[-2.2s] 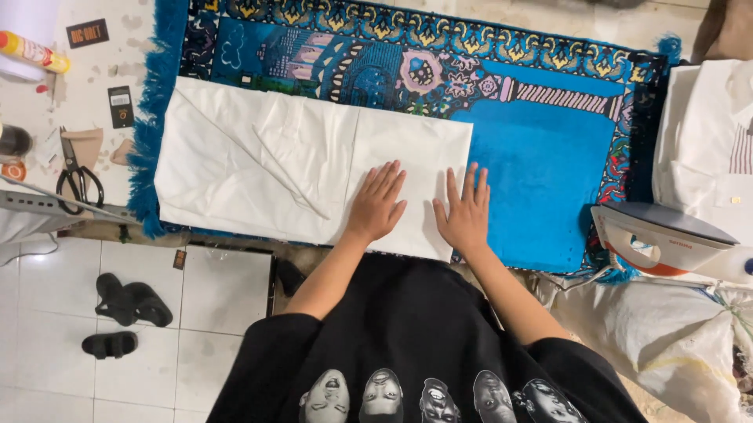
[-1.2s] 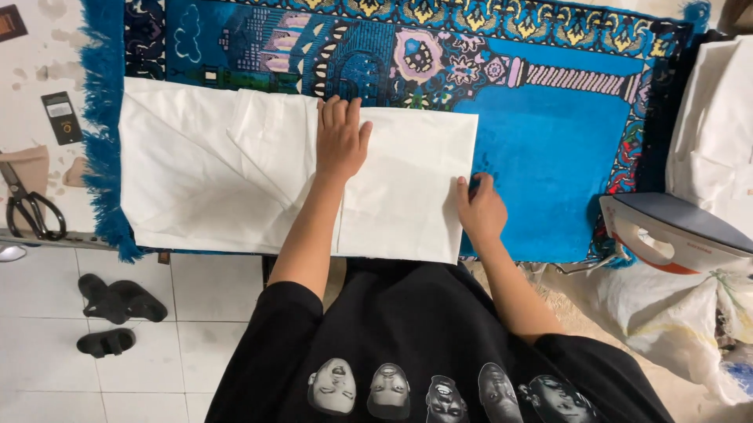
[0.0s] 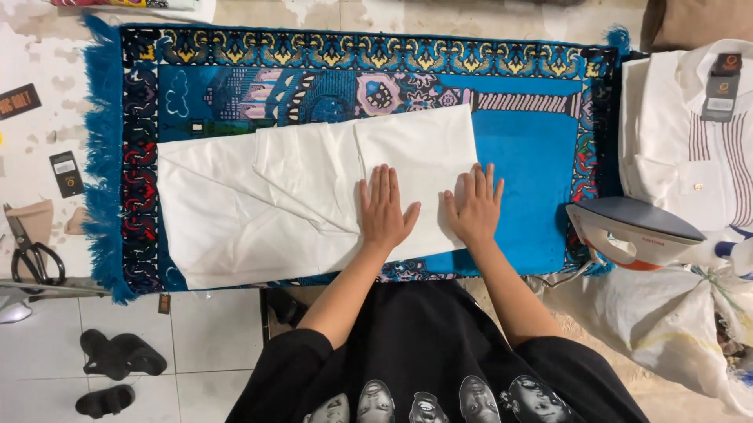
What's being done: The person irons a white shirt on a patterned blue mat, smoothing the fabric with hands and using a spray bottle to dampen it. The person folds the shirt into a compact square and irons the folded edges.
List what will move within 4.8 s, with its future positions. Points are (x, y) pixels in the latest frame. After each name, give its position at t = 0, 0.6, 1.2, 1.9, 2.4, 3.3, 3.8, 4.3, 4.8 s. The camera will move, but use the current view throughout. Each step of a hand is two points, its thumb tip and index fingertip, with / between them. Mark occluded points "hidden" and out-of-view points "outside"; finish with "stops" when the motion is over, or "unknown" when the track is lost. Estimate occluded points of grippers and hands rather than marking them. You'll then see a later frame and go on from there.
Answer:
white spray bottle with blue nozzle: (715, 250) (715, 250) (715, 250) (715, 250) (717, 250) (464, 284) (420, 251) (429, 329) (429, 272)
left hand: (421, 205)/(394, 172) (390, 141)/(378, 113) (423, 234)/(404, 199) (370, 299)/(375, 280) (323, 342)/(324, 348) (280, 305)/(280, 301) (256, 348)/(258, 340) (227, 306)/(234, 305) (217, 300)/(223, 302)
right hand: (445, 192)/(464, 173) (432, 141)/(450, 111) (452, 221)/(470, 191) (678, 289)/(718, 298) (708, 233)/(739, 232) (453, 261)/(458, 253) (411, 230)/(412, 226) (424, 306)/(429, 301) (427, 249)/(432, 245)

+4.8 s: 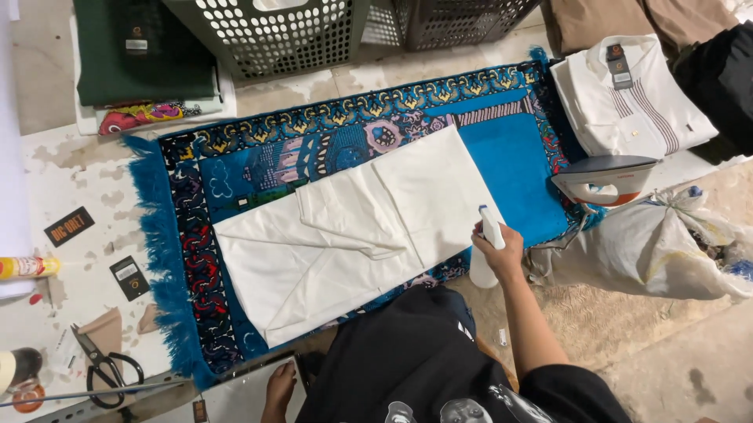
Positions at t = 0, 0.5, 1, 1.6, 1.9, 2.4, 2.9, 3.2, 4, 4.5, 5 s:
white spray bottle with blue nozzle: (486, 250) (464, 266) (503, 300) (589, 276) (670, 205) (661, 173) stops
white and orange clothes iron: (605, 181) (605, 181) (605, 181) (605, 181) (605, 181) (605, 181) (606, 181) (568, 172) (411, 173) (411, 203) (457, 186)
left hand: (289, 358)/(291, 362) (288, 370)/(290, 377) (306, 359)/(310, 365) (373, 336)/(376, 346) (394, 317)/(388, 320) (414, 332)/(420, 340) (397, 338)/(389, 336) (403, 335)/(411, 344) (339, 389)/(340, 388) (305, 369)/(314, 368) (308, 366)/(313, 373)
right hand: (474, 235)/(476, 232) (451, 258)/(452, 254) (493, 282)/(497, 274) (590, 260)/(603, 269) (680, 192)/(699, 200) (644, 178)/(684, 168) (600, 197)/(618, 181) (572, 172)/(577, 182) (406, 158)/(411, 162) (410, 192)/(417, 198) (456, 171)/(466, 179)

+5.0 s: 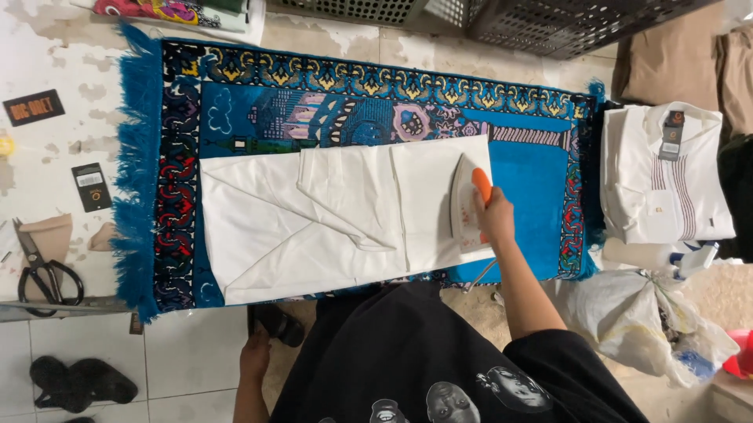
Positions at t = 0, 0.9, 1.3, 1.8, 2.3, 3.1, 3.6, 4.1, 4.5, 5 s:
white and orange clothes iron: (471, 204) (432, 250) (432, 240) (505, 245) (439, 238) (424, 200) (445, 261) (503, 241) (468, 175) (420, 225)
left hand: (264, 329)/(266, 335) (301, 348)/(307, 348) (310, 330)/(305, 332) (319, 314)/(302, 319) (310, 322)/(316, 328) (322, 352)/(311, 340) (315, 323)/(310, 331) (295, 311)/(294, 316) (313, 354)/(306, 335) (296, 333)/(305, 342)
right hand: (476, 190)/(483, 200) (431, 252)/(443, 261) (428, 241)/(440, 247) (512, 239)/(518, 248) (435, 231)/(446, 242) (421, 186)/(429, 197) (442, 266)/(455, 269) (509, 229)/(514, 242) (470, 157)/(471, 169) (415, 217)/(423, 225)

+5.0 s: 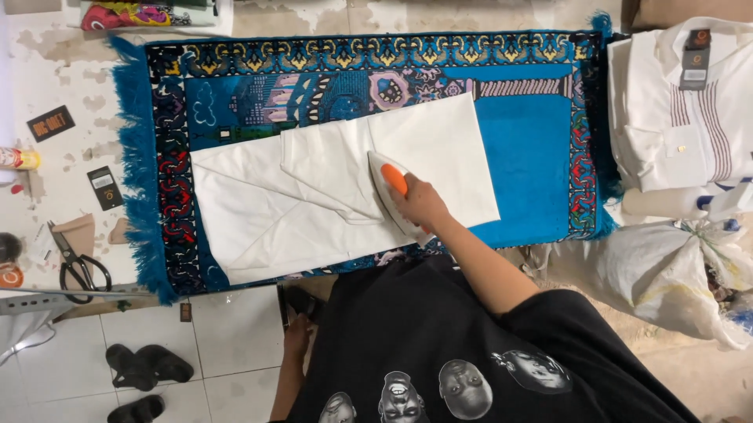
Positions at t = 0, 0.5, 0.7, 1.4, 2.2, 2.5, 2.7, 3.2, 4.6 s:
white shirt with oval stripe motif: (346, 189) (346, 189) (346, 189) (346, 189) (346, 189) (346, 189) (346, 189) (346, 189) (291, 206)
white and orange clothes iron: (397, 194) (485, 243) (492, 205) (407, 230) (623, 161) (605, 184) (607, 184) (595, 188) (595, 188)
left hand: (302, 312)/(313, 320) (322, 293)/(333, 316) (320, 299)/(331, 317) (332, 322)/(324, 297) (342, 304)/(346, 321) (354, 308)/(350, 313) (339, 293)/(324, 286) (401, 217)/(381, 191) (276, 206)/(277, 182)
right hand: (388, 185)/(402, 194) (485, 238)/(495, 247) (493, 196)/(505, 212) (400, 233)/(412, 233) (611, 178)/(628, 173) (588, 197)/(605, 189) (581, 196)/(614, 195) (493, 184)/(501, 174) (296, 232)/(284, 205)

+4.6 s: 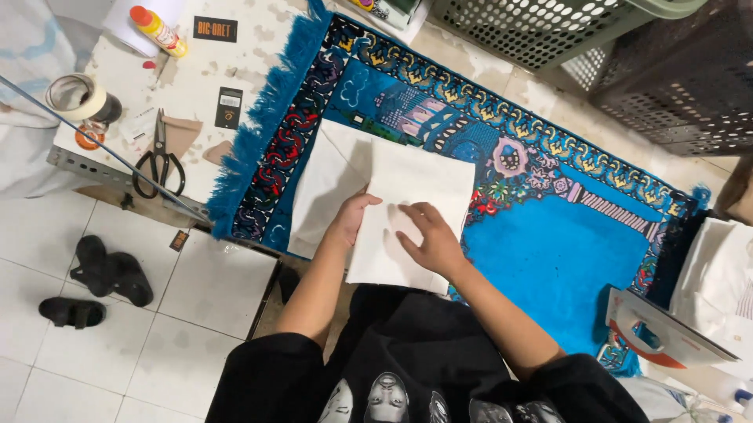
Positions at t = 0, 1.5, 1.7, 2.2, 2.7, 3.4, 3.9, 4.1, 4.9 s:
white shirt with oval stripe motif: (386, 206) (374, 197) (369, 204) (369, 201) (373, 195) (377, 196) (381, 191) (381, 191) (442, 214)
left hand: (383, 201)/(389, 179) (367, 173)/(364, 148) (452, 172)/(451, 164) (449, 166)/(448, 164) (453, 161)/(453, 156) (463, 155)/(435, 156) (374, 142)/(373, 119) (371, 139)/(372, 115) (394, 240)/(385, 237)
right hand: (399, 233)/(401, 205) (447, 203)/(462, 184) (461, 186)/(466, 180) (449, 167)/(451, 163) (447, 171)/(439, 169) (442, 180)/(446, 175) (435, 166)/(456, 149) (439, 169)/(457, 149) (500, 236)/(507, 234)

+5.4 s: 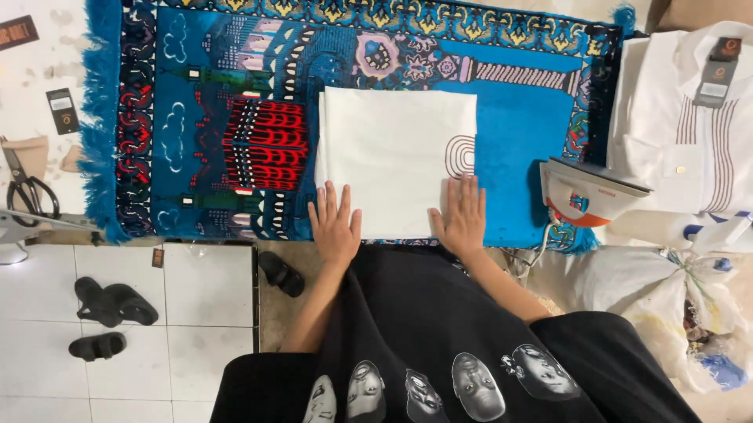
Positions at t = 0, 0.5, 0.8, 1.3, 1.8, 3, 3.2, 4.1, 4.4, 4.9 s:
white spray bottle with blue nozzle: (679, 230) (679, 230) (679, 230) (679, 230) (679, 230) (484, 264) (487, 256) (490, 242) (463, 240) (474, 255)
left hand: (357, 208)/(347, 185) (378, 177)/(365, 148) (378, 138)/(359, 111) (381, 194)/(368, 165) (327, 257)/(310, 236) (332, 237)/(327, 236) (329, 242)/(327, 242) (335, 234)/(325, 237) stops
right hand: (431, 208)/(451, 180) (434, 169)/(461, 137) (425, 132)/(453, 104) (442, 212)/(453, 179) (643, 264)/(704, 277) (464, 268)/(466, 251) (464, 262)/(469, 241) (471, 228)/(479, 223) (447, 237)/(449, 231) (455, 266)/(451, 253)

